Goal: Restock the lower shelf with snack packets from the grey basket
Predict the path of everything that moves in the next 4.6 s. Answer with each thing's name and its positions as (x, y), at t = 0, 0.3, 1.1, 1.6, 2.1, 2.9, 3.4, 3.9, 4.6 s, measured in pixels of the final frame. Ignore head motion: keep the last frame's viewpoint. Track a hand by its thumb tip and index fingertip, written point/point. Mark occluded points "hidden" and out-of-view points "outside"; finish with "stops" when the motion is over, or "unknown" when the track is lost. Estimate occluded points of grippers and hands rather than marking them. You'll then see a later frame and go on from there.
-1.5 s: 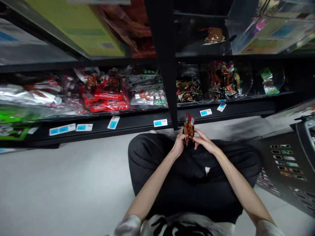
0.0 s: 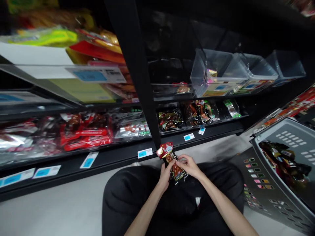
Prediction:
pair of red-topped meat snack packets: (172, 163) (172, 164) (210, 117) hidden hidden hidden hidden hidden hidden
red-topped meat snack packet: hidden hidden hidden hidden hidden hidden hidden (295, 144) (187, 164)
left hand: (175, 159)/(175, 158) (176, 160)/(175, 159) (180, 160)/(188, 165) (179, 161)/(187, 167) (188, 172)/(187, 173) (187, 174)/(187, 174) (187, 174)/(187, 173) (188, 174)/(188, 173) (180, 169)/(185, 160)
right hand: (176, 162)/(177, 162) (176, 167)/(172, 162) (211, 118)/(211, 121) (208, 138)/(208, 134) (205, 177)/(204, 169) (268, 172)/(273, 168) (264, 169)/(268, 163) (313, 137)/(310, 152) (199, 152)/(202, 161)

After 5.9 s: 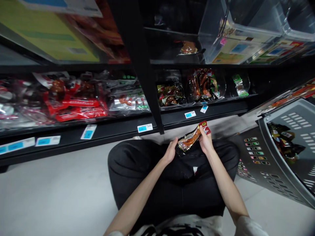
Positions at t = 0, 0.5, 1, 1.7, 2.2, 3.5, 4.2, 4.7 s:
red-topped meat snack packet: (192, 138) (194, 138) (188, 137) (187, 137) (189, 136) (193, 138) (189, 138) (201, 126)
left hand: (177, 136)/(184, 141) (181, 138)/(186, 145) (177, 135)/(183, 143) (177, 135)/(184, 143) (179, 136)/(185, 141) (187, 152)/(194, 152) (186, 144)/(187, 142) (187, 143)/(192, 146)
right hand: (200, 127)/(200, 128) (202, 126)/(200, 129) (196, 131)/(193, 130) (195, 130)/(192, 131) (198, 128)/(195, 130) (196, 130)/(190, 128) (192, 135)/(192, 131) (202, 131)/(200, 130)

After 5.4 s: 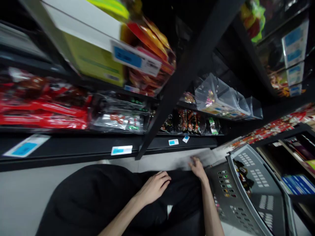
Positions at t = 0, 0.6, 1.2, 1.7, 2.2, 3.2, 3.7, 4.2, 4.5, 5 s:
red-topped meat snack packet: hidden hidden hidden hidden hidden hidden hidden (187, 168) (168, 155) (170, 158)
left hand: (168, 181)/(172, 182) (163, 186)/(165, 188) (163, 186)/(164, 187) (161, 186)/(163, 186) (162, 186)/(163, 186) (165, 186)/(165, 187) (164, 185)/(164, 185) (164, 174)/(168, 162) (158, 164)/(159, 159) (168, 175)/(165, 163)
right hand: (187, 159)/(189, 154) (226, 215)/(217, 200) (248, 169)/(245, 171) (229, 184)/(234, 181) (233, 178)/(233, 177) unknown

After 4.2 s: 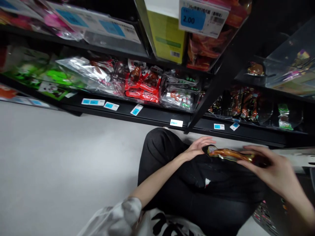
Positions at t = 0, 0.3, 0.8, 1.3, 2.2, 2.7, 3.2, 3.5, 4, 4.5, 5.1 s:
red-topped meat snack packet: (235, 155) (214, 137) (215, 141) (211, 146) (213, 148) (212, 147) (212, 147) (209, 145) (206, 143) stops
left hand: (209, 151)/(214, 143) (204, 141)/(205, 138) (211, 155)/(209, 144) (209, 163)/(209, 155) (211, 168)/(211, 152) (210, 163)/(210, 154) (211, 161)/(210, 154) (209, 147)/(207, 149) stops
right hand: (234, 158)/(238, 145) (218, 136)/(226, 126) (221, 131)/(220, 132) (215, 134)/(212, 139) (218, 133)/(216, 138) (218, 134)/(215, 139) (217, 134)/(216, 139) (211, 136)/(210, 139) (204, 144)/(206, 137) (205, 142)/(208, 135) (210, 137)/(210, 137)

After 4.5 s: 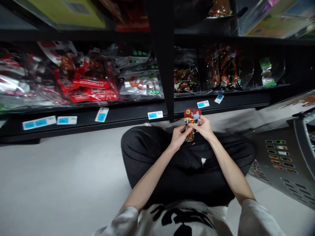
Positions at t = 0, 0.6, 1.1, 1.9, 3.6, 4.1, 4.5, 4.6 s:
red-topped meat snack packet: (191, 126) (192, 128) (188, 126) (236, 69) hidden hidden hidden hidden
left hand: (193, 128)/(193, 128) (194, 129)/(194, 130) (190, 126)/(192, 126) (195, 129)/(199, 130) (195, 134)/(195, 134) (197, 134)/(197, 134) (198, 133)/(200, 133) (194, 129)/(201, 130)
right hand: (189, 126)/(191, 117) (192, 120)/(194, 118) (189, 137)/(190, 134) (242, 80)/(251, 74) (296, 146)/(303, 145) outside unknown

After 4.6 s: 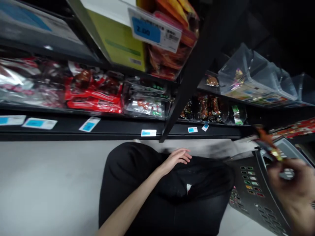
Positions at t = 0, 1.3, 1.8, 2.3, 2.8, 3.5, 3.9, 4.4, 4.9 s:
red-topped meat snack packet: (272, 149) (183, 157) (189, 150) (188, 141) (174, 148) (178, 154) (184, 147) (190, 145) (190, 145)
left hand: (185, 150)/(190, 152) (184, 150)/(182, 156) (190, 166)/(189, 156) (181, 150)/(174, 139) (172, 139)/(167, 135) (179, 145)/(176, 141) (187, 162)/(184, 153) (188, 162)/(188, 159) (187, 162)/(187, 159)
right hand: (269, 165)/(272, 154) (181, 141)/(182, 142) (192, 135)/(192, 136) (197, 133)/(196, 134) (181, 157)/(180, 153) (179, 145)/(177, 146) (186, 138)/(186, 141) (194, 135)/(193, 135) (194, 134)/(193, 134)

